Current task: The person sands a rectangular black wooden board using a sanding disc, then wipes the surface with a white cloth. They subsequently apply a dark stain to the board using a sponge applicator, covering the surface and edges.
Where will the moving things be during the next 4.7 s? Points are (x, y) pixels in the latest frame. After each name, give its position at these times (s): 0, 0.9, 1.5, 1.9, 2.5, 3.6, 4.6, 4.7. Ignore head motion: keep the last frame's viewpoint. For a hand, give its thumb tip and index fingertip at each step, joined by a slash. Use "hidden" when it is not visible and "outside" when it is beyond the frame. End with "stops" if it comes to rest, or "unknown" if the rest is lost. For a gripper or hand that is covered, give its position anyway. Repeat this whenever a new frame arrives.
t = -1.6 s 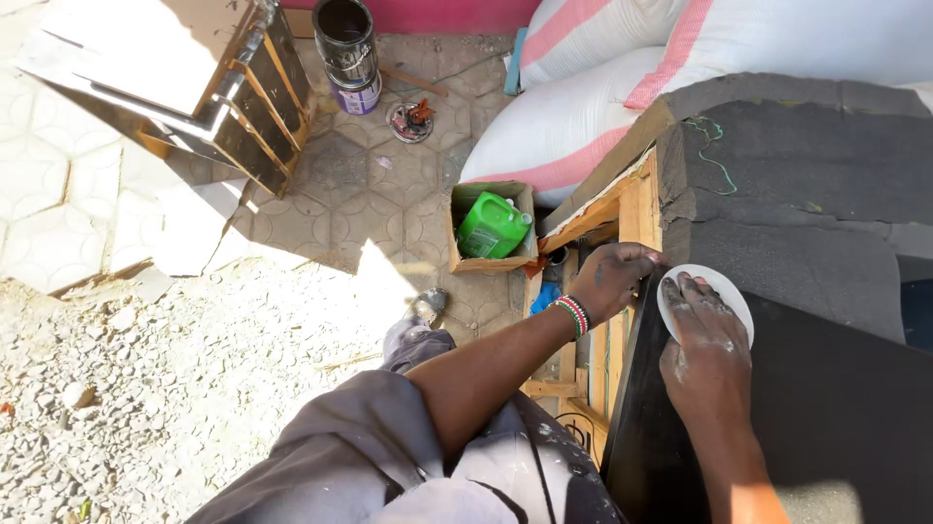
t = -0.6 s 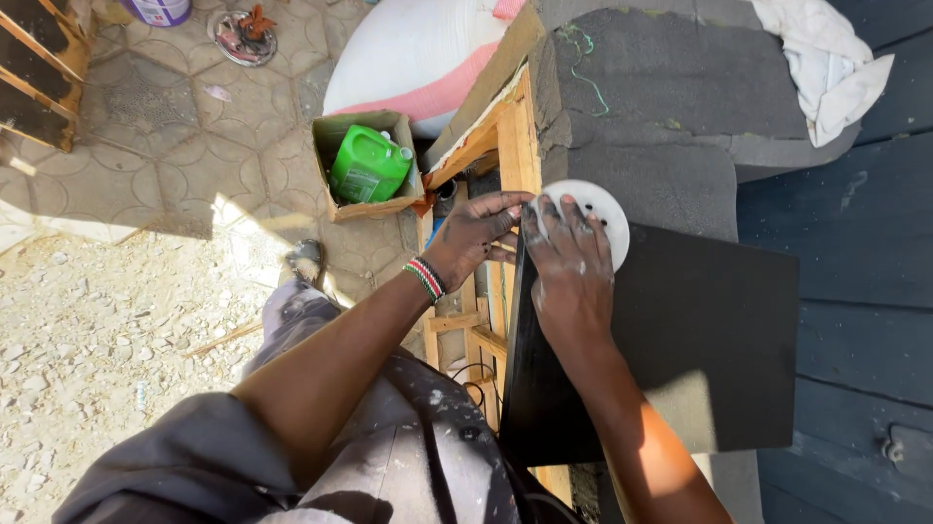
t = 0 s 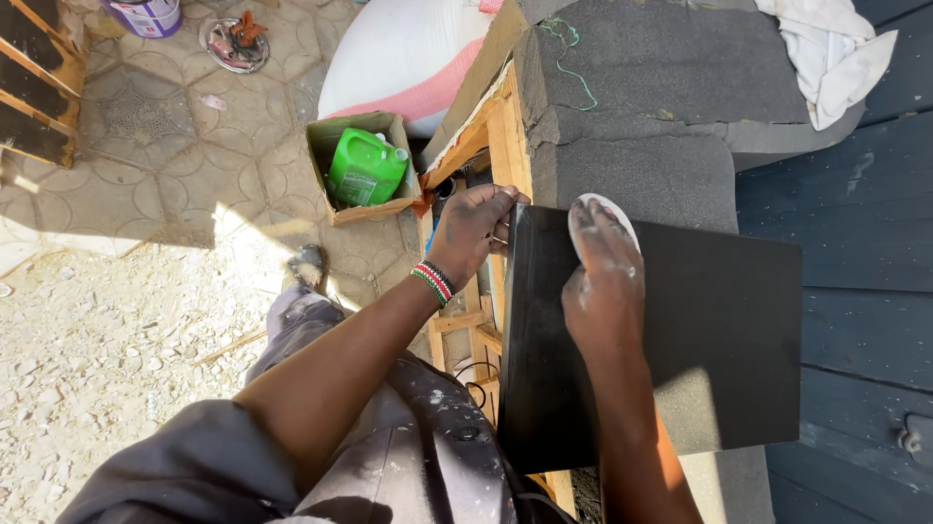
round sanding disc, red with white back: (606, 233) (591, 205) (593, 234) (568, 224) (604, 210) (615, 232) (599, 220) (647, 177)
left hand: (512, 194)/(528, 205) (517, 199)/(528, 213) (512, 203)/(532, 202) (513, 207)/(531, 203) (523, 199)/(529, 210) (518, 182)/(529, 206) (534, 199)/(534, 193) (538, 197)/(540, 189)
right hand: (590, 267)/(572, 211) (564, 238)/(541, 183) (575, 272)/(565, 209) (552, 268)/(516, 229) (588, 245)/(562, 194) (604, 275)/(590, 209) (587, 251)/(564, 210) (637, 214)/(637, 162)

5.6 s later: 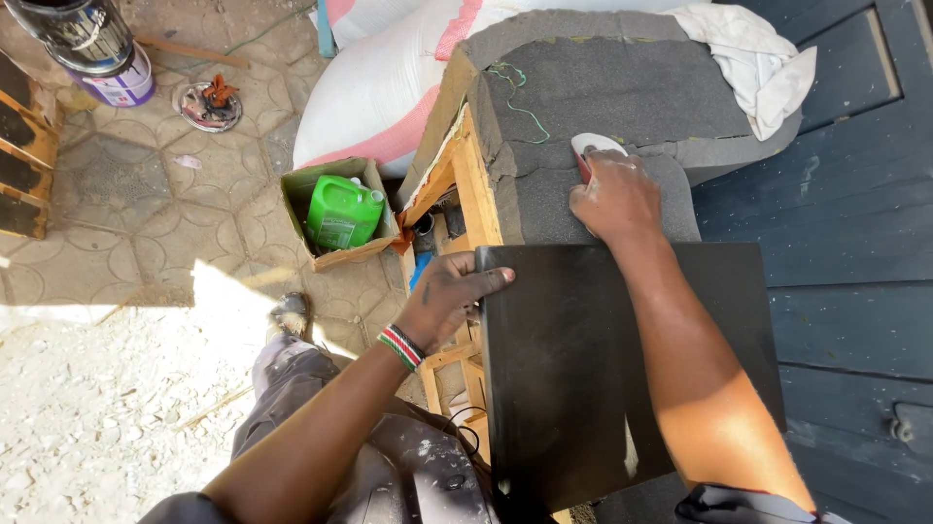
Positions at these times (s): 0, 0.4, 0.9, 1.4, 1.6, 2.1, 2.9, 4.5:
black rectangular wooden board: (630, 367) (650, 378) (845, 427) (844, 445) (834, 430) (833, 409) (823, 415) (783, 388)
round sanding disc, red with white back: (599, 157) (615, 243) (831, 340) (756, 414) (801, 421) (774, 439) (763, 430) (701, 356)
left hand: (510, 274)/(508, 276) (567, 301)/(562, 307) (765, 365)/(726, 362) (766, 397)/(766, 373) (757, 392)/(772, 365) (749, 396)/(756, 366) (745, 393)/(741, 381) (695, 346)/(675, 339)
right hand: (585, 189)/(590, 156) (639, 235)/(619, 230) (857, 444)/(840, 343) (734, 493)/(761, 415) (809, 488)/(814, 378) (796, 478)/(841, 385) (757, 467)/(777, 375) (730, 412)/(694, 345)

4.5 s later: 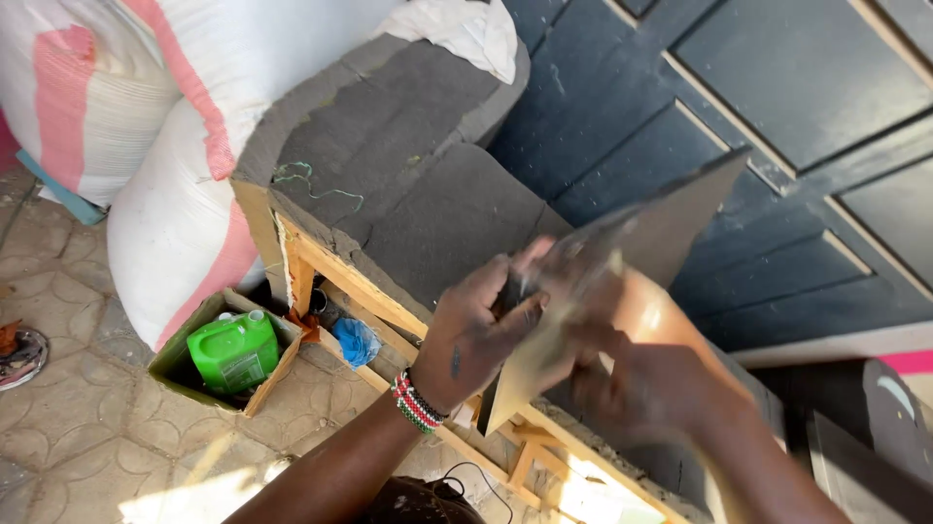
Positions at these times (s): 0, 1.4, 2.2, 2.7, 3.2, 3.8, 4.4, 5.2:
black rectangular wooden board: (601, 284) (472, 275) (416, 352) (303, 346) outside outside outside outside
round sanding disc, red with white back: (561, 277) (409, 168) (409, 168) (409, 168) hidden hidden hidden hidden
left hand: (541, 296)/(530, 295) (354, 326)/(346, 303) (226, 405)/(232, 384) (30, 519)/(44, 499) outside outside outside outside
right hand: (568, 345)/(539, 296) (398, 319)/(394, 265) (407, 299)/(406, 274) (307, 425)/(353, 342) outside outside outside outside

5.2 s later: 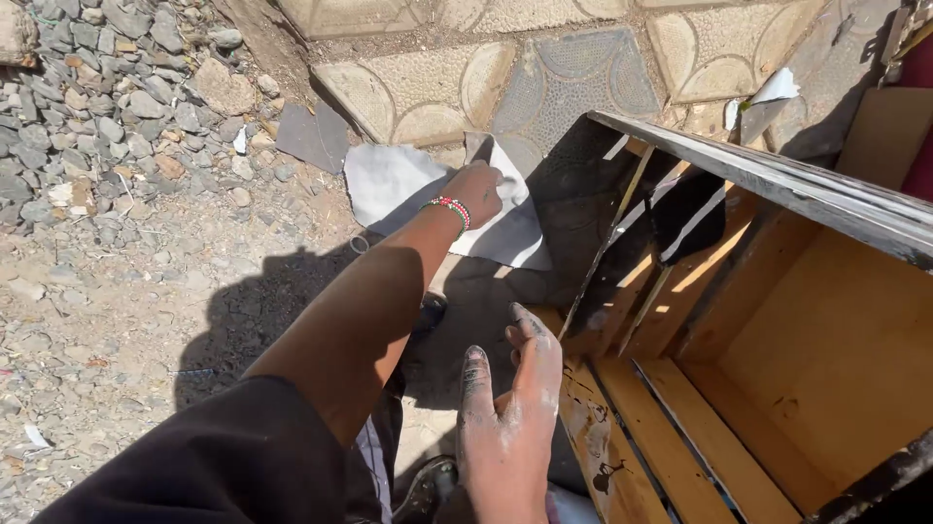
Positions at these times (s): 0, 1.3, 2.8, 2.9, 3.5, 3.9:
black rectangular wooden board: (889, 488) (911, 517) outside outside outside outside
white wiping cloth: (442, 201) outside outside outside outside outside
left hand: (489, 192)/(497, 190) outside/(667, 478) outside/(703, 493) outside/(674, 494) outside outside
right hand: (479, 353)/(512, 304) outside outside outside outside outside

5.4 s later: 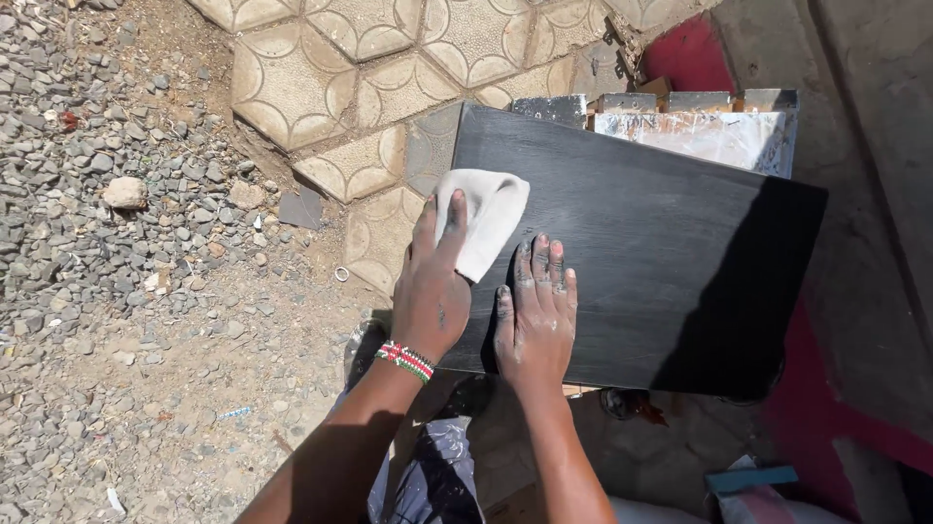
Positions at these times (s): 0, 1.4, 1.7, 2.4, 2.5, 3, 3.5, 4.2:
black rectangular wooden board: (624, 259) (747, 348) (856, 364) (467, 236) (453, 227) (556, 133) (591, 239) (634, 265)
white wiping cloth: (478, 218) (660, 442) (754, 422) (699, 452) (671, 450) (615, 424) (789, 423) (627, 245)
left hand: (448, 267)/(446, 197) (557, 391)/(532, 434) (639, 367)/(640, 335) (344, 336)/(337, 348) (316, 310)/(321, 325) (441, 296)/(424, 289) (601, 371)/(602, 366) (431, 224)/(447, 218)
right hand: (502, 287)/(523, 244) (692, 415)/(681, 406) (762, 487)/(812, 486) (717, 428)/(709, 425) (696, 426)/(680, 398) (642, 382)/(649, 366) (837, 415)/(925, 428) (624, 253)/(635, 216)

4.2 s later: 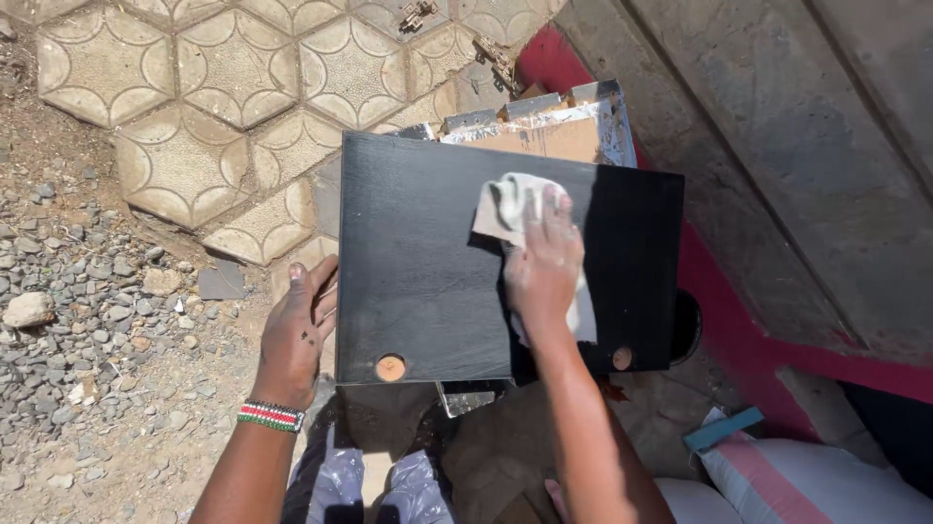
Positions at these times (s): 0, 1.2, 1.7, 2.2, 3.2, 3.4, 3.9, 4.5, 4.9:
white wiping cloth: (528, 240) (398, 309) (484, 172) (318, 391) (425, 243) (425, 243) (425, 243) hidden hidden
dark gray sandpaper piece: hidden hidden hidden hidden (432, 204) (428, 210) (225, 262) (476, 355) (577, 466)
left hand: (305, 267)/(334, 256) (348, 257)/(353, 237) (340, 356)/(355, 349) (242, 382)/(272, 349) (301, 266)/(335, 269) (293, 272)/(323, 275) (221, 254)/(234, 256) (412, 333)/(415, 312) (545, 450)/(549, 441)
right hand: (519, 249)/(521, 213) (371, 327)/(363, 260) (452, 187)/(475, 136) (268, 429)/(250, 397) (398, 225)/(430, 206) (410, 232)/(421, 218) (215, 281)/(253, 262) (479, 377)/(497, 341) (575, 478)/(570, 446)

